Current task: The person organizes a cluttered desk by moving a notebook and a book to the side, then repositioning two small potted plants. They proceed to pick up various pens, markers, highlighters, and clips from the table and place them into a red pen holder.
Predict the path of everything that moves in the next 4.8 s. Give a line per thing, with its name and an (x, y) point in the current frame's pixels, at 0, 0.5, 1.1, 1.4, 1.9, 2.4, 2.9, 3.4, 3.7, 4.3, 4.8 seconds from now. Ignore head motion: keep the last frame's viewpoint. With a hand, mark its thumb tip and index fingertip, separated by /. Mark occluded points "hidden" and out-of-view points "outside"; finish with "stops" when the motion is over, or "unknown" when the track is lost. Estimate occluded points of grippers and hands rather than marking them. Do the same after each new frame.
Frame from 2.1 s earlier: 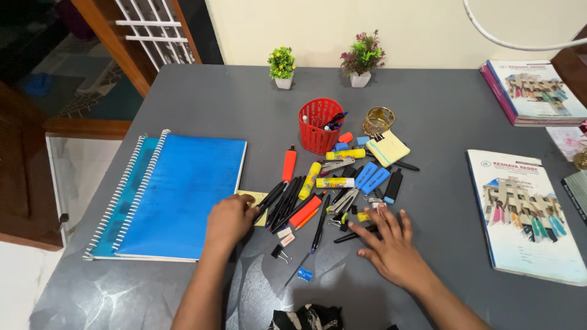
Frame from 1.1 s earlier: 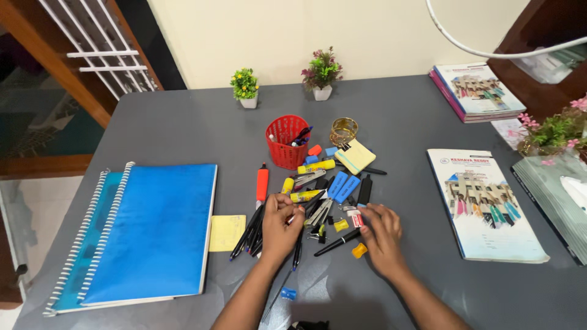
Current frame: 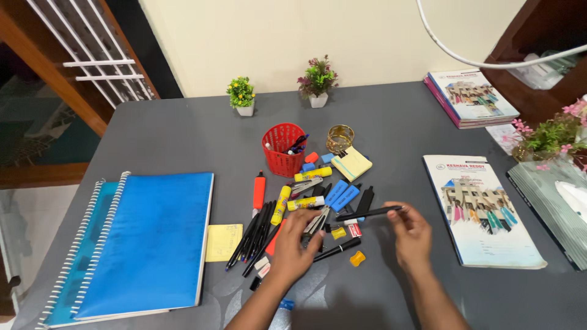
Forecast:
red mesh pen holder: (283, 150) (283, 150) (283, 150) (283, 150) (290, 140) (445, 220) (470, 233) (455, 222) (437, 200) (399, 185) (400, 184)
slim black pen: (369, 213) (371, 229) (352, 224) (342, 237) (342, 237) (342, 237) (342, 237) (342, 237) (342, 237) (342, 237) (347, 234)
left hand: (323, 233)/(319, 214) (361, 248)/(359, 231) (348, 236)/(341, 226) (329, 210)/(315, 192) (288, 163)/(282, 152) (419, 241)/(420, 224) (440, 256)/(449, 214) (378, 243)/(374, 202) (363, 226)/(359, 201) (336, 233)/(326, 228) (358, 272)/(353, 252)
right hand: (389, 211)/(389, 205) (393, 220)/(385, 214) (386, 248)/(395, 227) (349, 268)/(354, 230) (355, 253)/(362, 224) (489, 251)/(491, 239) (479, 254)/(492, 226) (444, 241)/(447, 219) (426, 215)/(430, 197) (394, 201)/(411, 173) (360, 258)/(345, 242)

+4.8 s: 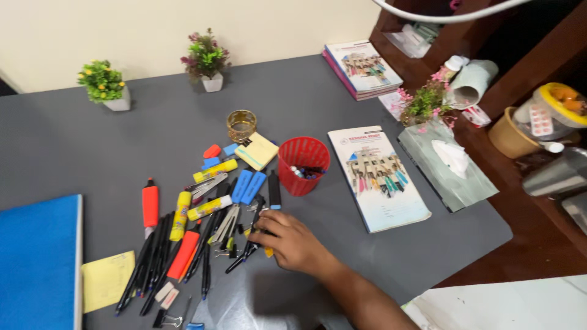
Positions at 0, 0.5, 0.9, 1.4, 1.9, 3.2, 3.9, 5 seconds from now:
slim black pen: (254, 225) (280, 192) (336, 154) (333, 151) (304, 162) hidden hidden hidden
black pen with silver band: (241, 258) (241, 258) (241, 258) (241, 258) (241, 258) (259, 211) (214, 214) (202, 201)
left hand: (257, 280)/(248, 261) (255, 197)/(257, 192) (271, 192)/(277, 182) (265, 193)/(268, 185) (233, 195)/(234, 188) (212, 214)/(217, 200) (206, 207)/(217, 211) (191, 189)/(202, 187)
right hand: (271, 245)/(254, 233) (297, 202)/(289, 191) (347, 153)/(373, 136) (343, 151)/(367, 139) (314, 160)/(314, 146) (268, 212)/(255, 220) (243, 229)/(240, 216) (227, 209)/(211, 215)

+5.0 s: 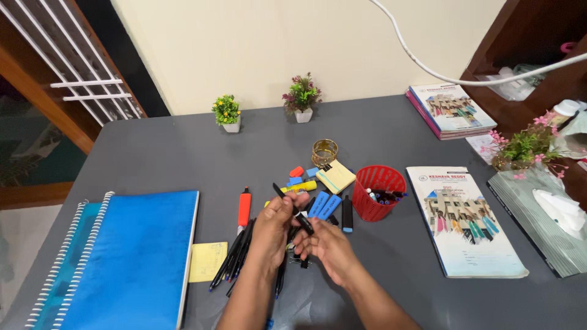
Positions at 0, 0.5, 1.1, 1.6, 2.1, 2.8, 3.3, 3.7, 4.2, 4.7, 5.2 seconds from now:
black pen with silver band: (294, 210) (305, 211) (328, 220) (331, 219) (330, 218) (319, 210) (336, 210) (386, 178) (373, 176) (367, 175) hidden
black pen cap: hidden (286, 201) (262, 193) (266, 192) (277, 192) (299, 200) hidden hidden hidden hidden hidden
left hand: (287, 199)/(296, 199) (302, 206)/(300, 192) (279, 193)/(281, 196) (282, 192)/(284, 192) (295, 194)/(294, 194) (317, 209)/(315, 202) (328, 220)/(319, 194) (310, 214)/(306, 197) (315, 225)/(311, 213) (299, 221)/(302, 211) (283, 223)/(282, 217)
right hand: (313, 221)/(299, 225) (319, 227)/(322, 215) (326, 229)/(331, 219) (329, 228)/(335, 219) (331, 227)/(335, 217) (340, 221)/(338, 211) (367, 211)/(359, 210) (387, 173)/(391, 166) (379, 164)/(377, 157) (390, 155)/(384, 148) (322, 241)/(303, 231)

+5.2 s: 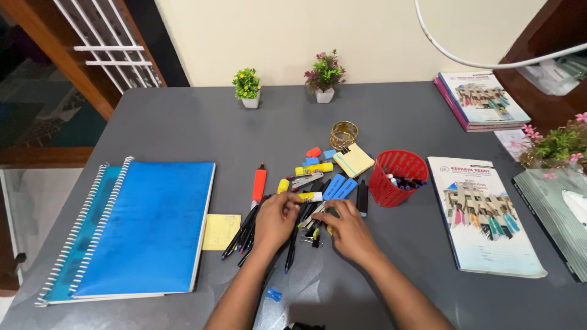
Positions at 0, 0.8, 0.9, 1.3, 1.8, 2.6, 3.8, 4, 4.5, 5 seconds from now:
metal stapler with green tips: (314, 219) (391, 218) (402, 223) (414, 234) stops
yellow glue stick with white cap: (310, 197) (310, 197) (310, 197) (308, 198) (261, 173) (250, 184) stops
black pen with blue ends: (292, 248) (292, 248) (292, 248) (292, 248) (292, 248) (288, 245) (383, 194) (391, 196) (429, 161) (401, 166)
left hand: (296, 206)/(296, 200) (276, 198)/(277, 193) (279, 198)/(280, 193) (300, 204)/(301, 192) (260, 184)/(251, 175) (288, 220)/(290, 210) (285, 201)/(288, 196) (293, 204)/(298, 197) (303, 205)/(307, 201) (306, 207)/(310, 202)
right hand: (334, 227)/(316, 215) (400, 234)/(398, 215) (410, 236)/(409, 218) (377, 230)/(375, 211) (318, 202)/(313, 198) (306, 236)/(298, 225) (429, 179)/(398, 199) (439, 180)/(408, 202) (447, 150)/(432, 148) (404, 161)/(409, 150)

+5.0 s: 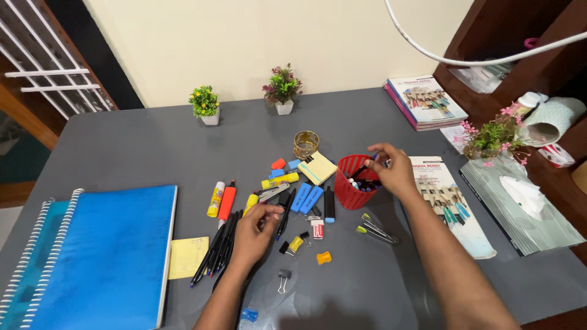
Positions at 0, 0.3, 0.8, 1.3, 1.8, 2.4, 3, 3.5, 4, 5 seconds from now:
black pen with blue ends: hidden hidden (253, 258) (258, 267) (373, 199) (490, 211) (501, 211) (383, 165) (377, 177) hidden
left hand: (277, 217)/(280, 211) (267, 214)/(270, 208) (217, 209)/(216, 204) (219, 210)/(218, 206) (253, 205)/(253, 201) (344, 197)/(342, 181) (359, 195)/(359, 183) (353, 198)/(349, 176) (354, 198)/(349, 177) (337, 192)/(332, 172)
right hand: (368, 162)/(371, 151) (380, 155)/(379, 150) (275, 244)/(267, 242) (267, 258)/(260, 253) (409, 181)/(379, 208) (549, 207)/(506, 221) (563, 209)/(515, 210) (393, 162)/(391, 156) (384, 167)/(385, 165) (371, 188)/(374, 185)

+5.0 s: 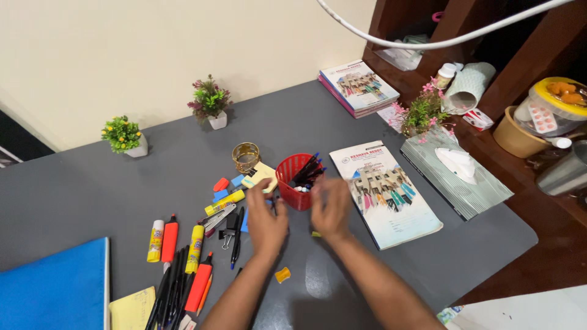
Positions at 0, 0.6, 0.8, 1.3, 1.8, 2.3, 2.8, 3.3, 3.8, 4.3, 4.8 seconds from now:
black pen with blue ends: (237, 237) (237, 237) (234, 241) (249, 212) (302, 182) (308, 153) (326, 147) (304, 154) hidden hidden hidden
bunch of black pens: (172, 288) (172, 288) (172, 288) (172, 288) (172, 288) (172, 288) (172, 288) (172, 288) (172, 288) (158, 291) (166, 290)
left hand: (280, 201)/(270, 182) (185, 226)/(171, 215) (183, 228)/(170, 217) (186, 231)/(176, 220) (213, 224)/(207, 213) (212, 222)/(207, 213) (211, 226)/(206, 216) (209, 228)/(205, 219) (155, 244)/(147, 232) (168, 291)/(159, 296) (175, 293)/(165, 295)
right hand: (312, 190)/(315, 186) (264, 234)/(250, 231) (245, 248)/(230, 248) (254, 204)/(242, 216) (323, 161)/(307, 180) (315, 131)/(309, 129) (361, 123)/(349, 139) (309, 138)/(307, 133) (265, 186)/(257, 181) (190, 301)/(178, 302) (197, 297)/(187, 296)

